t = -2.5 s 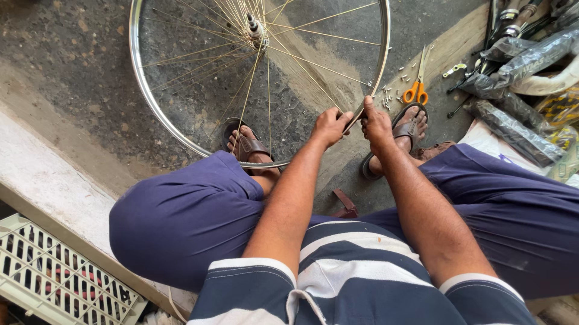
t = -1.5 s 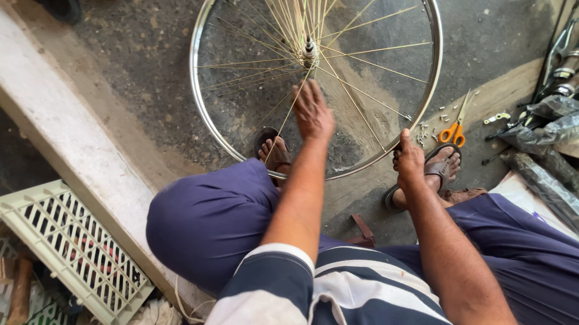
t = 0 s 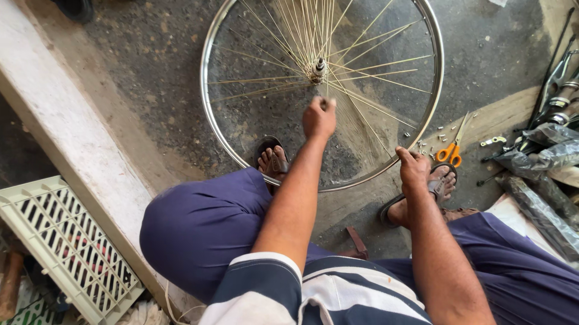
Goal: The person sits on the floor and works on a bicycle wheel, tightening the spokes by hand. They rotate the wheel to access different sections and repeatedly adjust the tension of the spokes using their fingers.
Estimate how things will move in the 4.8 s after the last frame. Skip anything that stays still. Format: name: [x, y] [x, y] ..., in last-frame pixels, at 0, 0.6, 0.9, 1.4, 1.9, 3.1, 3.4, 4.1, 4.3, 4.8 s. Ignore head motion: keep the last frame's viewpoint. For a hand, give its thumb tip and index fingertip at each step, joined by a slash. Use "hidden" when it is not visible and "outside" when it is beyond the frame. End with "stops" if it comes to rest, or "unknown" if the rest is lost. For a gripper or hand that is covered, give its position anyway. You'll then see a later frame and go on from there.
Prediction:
spoked bicycle wheel with chrome rim: [319, 70] [321, 73] [316, 75] [316, 73] [313, 75] [302, 71] stops
left hand: [326, 101]/[324, 101] [299, 74]/[302, 71] [281, 88]/[279, 83] [329, 134]/[323, 141] [365, 160]/[363, 165] [373, 144]/[371, 150] [373, 143]/[370, 150] [374, 143]/[371, 149] [374, 144]/[371, 149] [374, 149]/[370, 147]
right hand: [399, 149]/[400, 153] [402, 148]/[401, 156] [402, 149]/[402, 154] [399, 145]/[402, 149] [406, 140]/[405, 147] [388, 151]/[388, 153] [383, 155]/[384, 156] [381, 156]/[381, 152] [378, 156]/[380, 151] [375, 156]/[377, 155]

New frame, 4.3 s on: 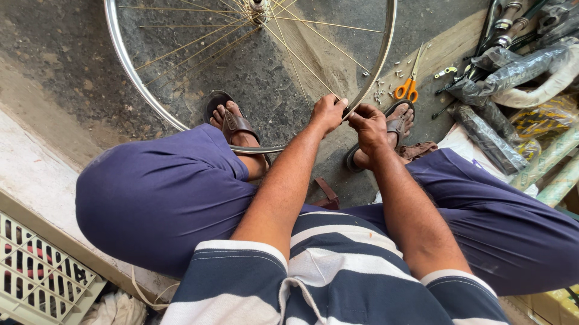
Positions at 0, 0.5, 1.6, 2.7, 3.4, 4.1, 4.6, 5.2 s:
left hand: [346, 100]/[342, 106] [346, 106]/[341, 104] [350, 105]/[343, 105] [350, 104]/[340, 107] [347, 105]/[339, 106] [348, 100]/[336, 108] [346, 99]/[337, 106] [313, 107]/[299, 94]

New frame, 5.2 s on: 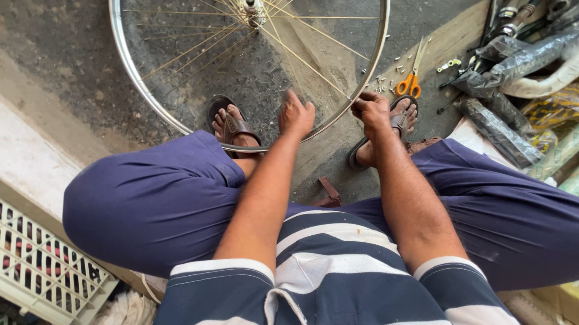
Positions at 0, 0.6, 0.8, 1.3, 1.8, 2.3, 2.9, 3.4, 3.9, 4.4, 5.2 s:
spoked bicycle wheel with chrome rim: [253, 16] [243, 19] [247, 20] [248, 19] [247, 18] [247, 13] [247, 13] [249, 10] [254, 5] [253, 11] [251, 4]
left hand: [310, 103]/[296, 91] [334, 97]/[327, 92] [336, 96]/[330, 92] [335, 99]/[332, 96] [340, 103]/[333, 106] [338, 102]/[329, 105] [336, 103]/[331, 104] [338, 104]/[334, 104] [341, 103]/[332, 104] [341, 106]/[335, 108] [342, 102]/[337, 102]
right hand: [355, 99]/[354, 95] [351, 111]/[350, 106] [343, 110]/[343, 106] [340, 110]/[343, 107] [336, 113]/[340, 111] [338, 114]/[343, 111] [358, 116]/[351, 107] [352, 109]/[349, 104] [352, 106]/[347, 105] [352, 108]/[347, 106] [350, 102]/[347, 99]

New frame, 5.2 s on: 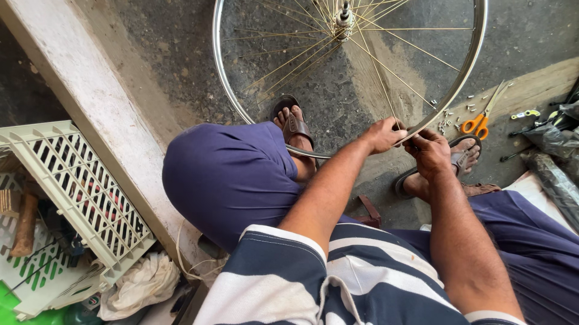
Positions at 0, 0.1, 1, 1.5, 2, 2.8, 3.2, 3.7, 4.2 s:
spoked bicycle wheel with chrome rim: [344, 25] [344, 27] [343, 32] [340, 28] [344, 40] [341, 28] [356, 43] [355, 37] [352, 35]
left hand: [405, 130]/[398, 130] [405, 130]/[399, 134] [402, 134]/[397, 136] [402, 127]/[385, 133] [321, 73]/[317, 44] [394, 113]/[382, 95] [322, 61]/[320, 52] [384, 87]/[379, 93] [325, 33]/[327, 30]
right hand: [414, 133]/[410, 129] [414, 134]/[410, 130] [409, 138]/[406, 136] [407, 140]/[404, 137] [415, 145]/[410, 142] [412, 139]/[407, 136] [427, 141]/[422, 139] stops

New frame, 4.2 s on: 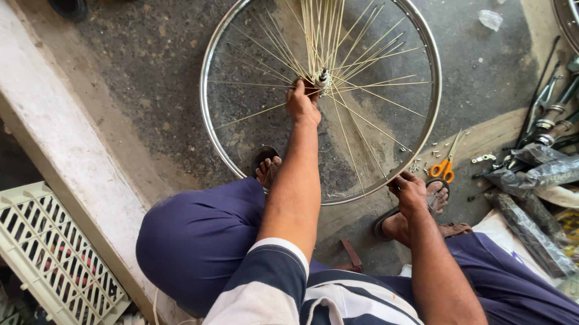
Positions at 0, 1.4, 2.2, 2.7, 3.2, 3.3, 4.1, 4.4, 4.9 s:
spoked bicycle wheel with chrome rim: [322, 83] [310, 87] [321, 82] [305, 80] [308, 83] stops
left hand: [298, 82]/[300, 79] [348, 144]/[341, 135] [356, 175]/[351, 173] [371, 156]/[370, 163] [376, 159]/[374, 163] [376, 159]/[374, 164] [379, 164]/[381, 163] [381, 163]/[380, 163] [379, 161]/[366, 162]
right hand: [395, 174]/[392, 171] [409, 162]/[410, 153] [393, 169]/[391, 167] [386, 174]/[384, 169] [379, 172]/[380, 168] [376, 174]/[377, 171] [377, 173]/[379, 168] stops

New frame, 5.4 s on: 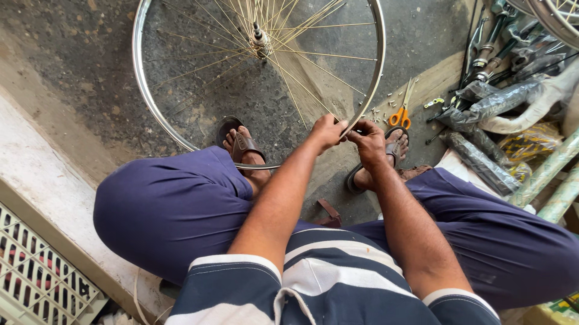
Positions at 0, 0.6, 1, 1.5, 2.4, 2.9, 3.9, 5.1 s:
left hand: [345, 123]/[339, 126] [345, 121]/[334, 125] [346, 117]/[341, 120] [346, 120]/[334, 124] [344, 121]/[335, 128] [331, 124]/[328, 128] [344, 115]/[342, 113] [349, 120]/[345, 112]
right hand: [346, 131]/[347, 127] [347, 133]/[349, 125] [361, 125]/[353, 121] [361, 119]/[353, 124] [359, 129]/[355, 124] [353, 131]/[349, 127] [357, 127]/[357, 122] [349, 128]/[351, 122]

